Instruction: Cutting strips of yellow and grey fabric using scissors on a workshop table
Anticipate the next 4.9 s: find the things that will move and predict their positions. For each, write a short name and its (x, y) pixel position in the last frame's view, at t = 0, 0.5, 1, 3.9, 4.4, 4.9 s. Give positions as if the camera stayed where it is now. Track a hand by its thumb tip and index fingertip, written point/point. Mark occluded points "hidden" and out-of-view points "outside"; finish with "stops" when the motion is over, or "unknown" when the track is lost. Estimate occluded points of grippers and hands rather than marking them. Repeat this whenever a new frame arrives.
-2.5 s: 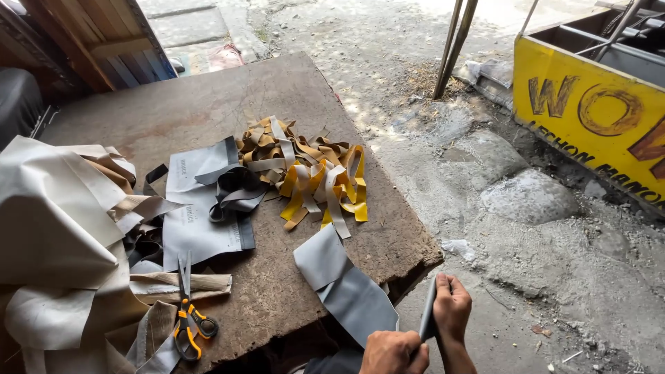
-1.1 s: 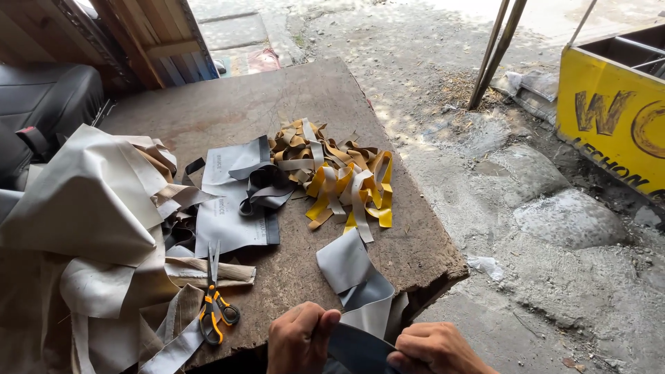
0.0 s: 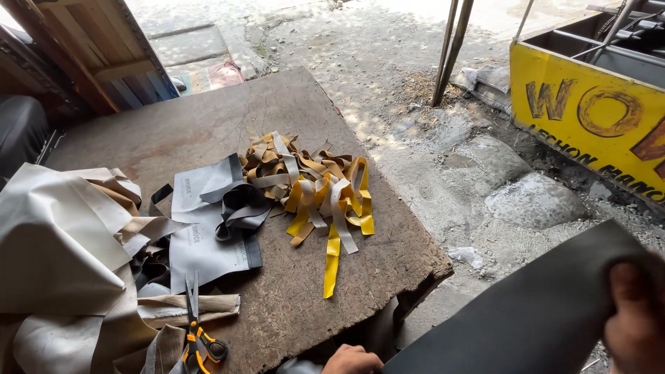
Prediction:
orange and black scissors: (194, 330) (194, 330) (194, 330) outside (327, 356) (341, 370)
wide grey fabric piece: (519, 317) (517, 298) (405, 323) (256, 223) (274, 258) (280, 273)
right hand: (615, 264)/(604, 269) (569, 215)/(573, 229) (490, 278)/(491, 269) (298, 220)/(287, 179) (320, 261)/(294, 219) (323, 281)/(303, 237)

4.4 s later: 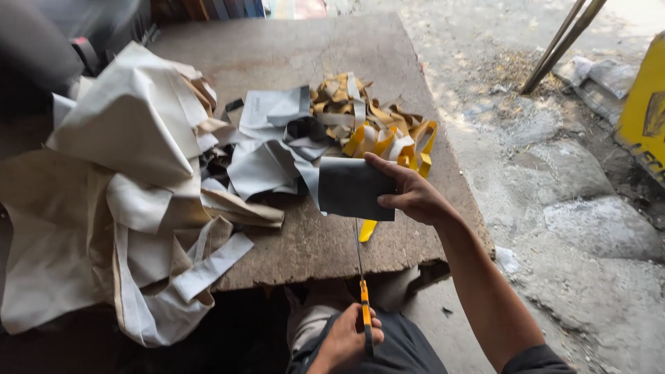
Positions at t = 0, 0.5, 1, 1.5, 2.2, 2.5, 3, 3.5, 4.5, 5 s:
orange and black scissors: (364, 289) (374, 304) (367, 298) (370, 297) (371, 302) (369, 302) (367, 296) stops
wide grey fabric piece: (338, 187) (337, 204) (337, 218) (344, 219) (346, 224) (342, 228) (336, 222) (337, 221) (344, 228) (339, 229)
left hand: (380, 335)/(374, 318) (391, 349)/(383, 335) (381, 338)/(372, 331) (381, 333)/(377, 336) (380, 341)/(378, 341) (379, 340)/(377, 338) (379, 341)/(374, 335) (375, 337)/(373, 333) stops
right hand: (381, 203)/(366, 156) (376, 224)/(366, 178) (375, 253)/(360, 201) (375, 248)/(370, 194) (379, 249)/(377, 202) (375, 267)/(370, 211) (372, 261)/(370, 216) (368, 255)/(368, 216) (370, 255)/(371, 216) (371, 246)/(371, 212)

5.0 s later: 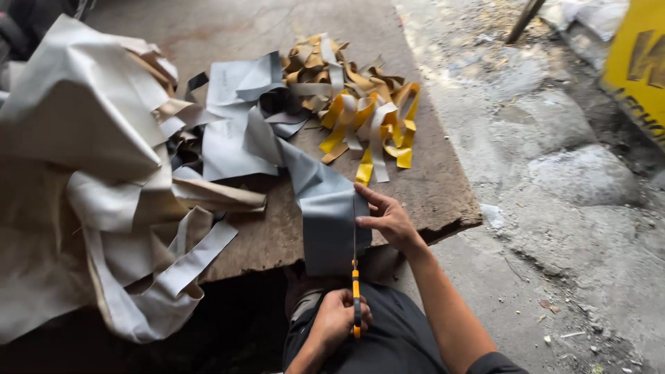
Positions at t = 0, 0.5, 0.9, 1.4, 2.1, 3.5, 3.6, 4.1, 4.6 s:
wide grey fabric piece: (324, 208) (320, 206) (317, 210) (315, 211) (332, 207) (336, 218) (337, 221) (342, 220) (347, 217)
left hand: (367, 310)/(367, 305) (362, 305)/(360, 300) (363, 315)/(363, 314) (356, 312)/(356, 311) (359, 312)/(353, 309) (363, 314)/(360, 314) (363, 311)/(358, 308) (366, 315)/(363, 315) (363, 313)/(358, 313)
right hand: (358, 223)/(356, 186) (351, 252)/(352, 196) (347, 223)/(343, 198) (344, 250)/(343, 198) (355, 237)/(360, 193) (364, 224)/(368, 194) (362, 229)/(367, 192) (365, 226)/(366, 198) (369, 225)/(376, 195)

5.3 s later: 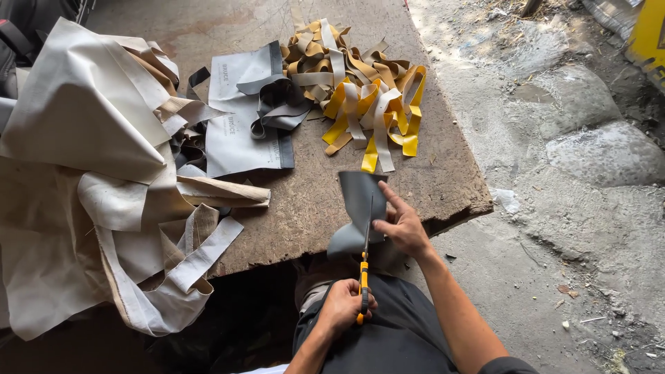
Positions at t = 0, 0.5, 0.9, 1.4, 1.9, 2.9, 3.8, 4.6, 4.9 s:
orange and black scissors: (365, 265) (366, 268) (358, 263) (361, 274) (343, 271) (313, 269) (320, 266) (329, 244) (337, 258)
wide grey fabric piece: (359, 213) (355, 215) (345, 232) (383, 208) (369, 273) (344, 279) (361, 280) (364, 236) (390, 246)
narrow grey fabric strip: hidden hidden hidden hidden hidden (550, 135) (429, 43) (443, 124) (443, 124)
left hand: (374, 301)/(368, 296) (372, 302)/(369, 297) (367, 293)/(363, 292) (349, 268)/(347, 268) (360, 277)/(357, 248) (332, 307)/(330, 294) (345, 299)/(336, 291) (345, 253)/(333, 239) (353, 271)/(341, 256)
right hand: (374, 225)/(383, 183) (370, 209)/(387, 184) (357, 239)/(366, 216) (398, 210)/(403, 202) (372, 273)/(377, 259) outside outside (387, 220)/(371, 242) (397, 260)/(412, 290)

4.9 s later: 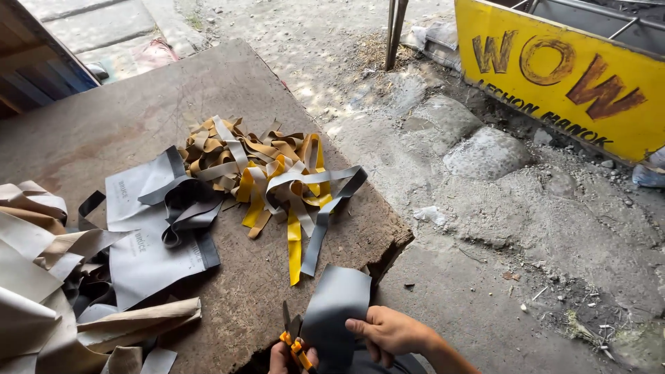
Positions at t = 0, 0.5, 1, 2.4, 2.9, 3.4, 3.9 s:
orange and black scissors: (293, 343) (306, 346) (314, 335) (326, 331) (331, 351) (332, 341) (335, 336)
wide grey fabric piece: (336, 312) (310, 198) (298, 229) (309, 271) (313, 277) (313, 277) (309, 263)
left hand: (313, 350)/(297, 339) (340, 373)/(318, 344) (345, 373)/(333, 352) (345, 369)/(339, 362) outside/(341, 364) outside/(344, 365) outside/(348, 369)
right hand: (346, 324)/(370, 349) (363, 229)/(308, 189) (301, 238)/(296, 184) (329, 283)/(309, 239) (331, 291)/(322, 224) (330, 289)/(322, 233) (335, 288)/(328, 231)

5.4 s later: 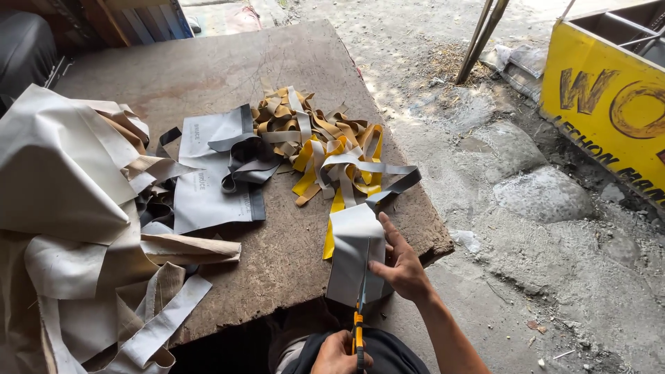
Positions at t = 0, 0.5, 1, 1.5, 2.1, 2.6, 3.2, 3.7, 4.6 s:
right hand: (369, 267)/(381, 214) (373, 263)/(373, 232) (376, 261)/(382, 220) (374, 265)/(376, 228) (372, 262)/(378, 222) (363, 277)/(373, 228) stops

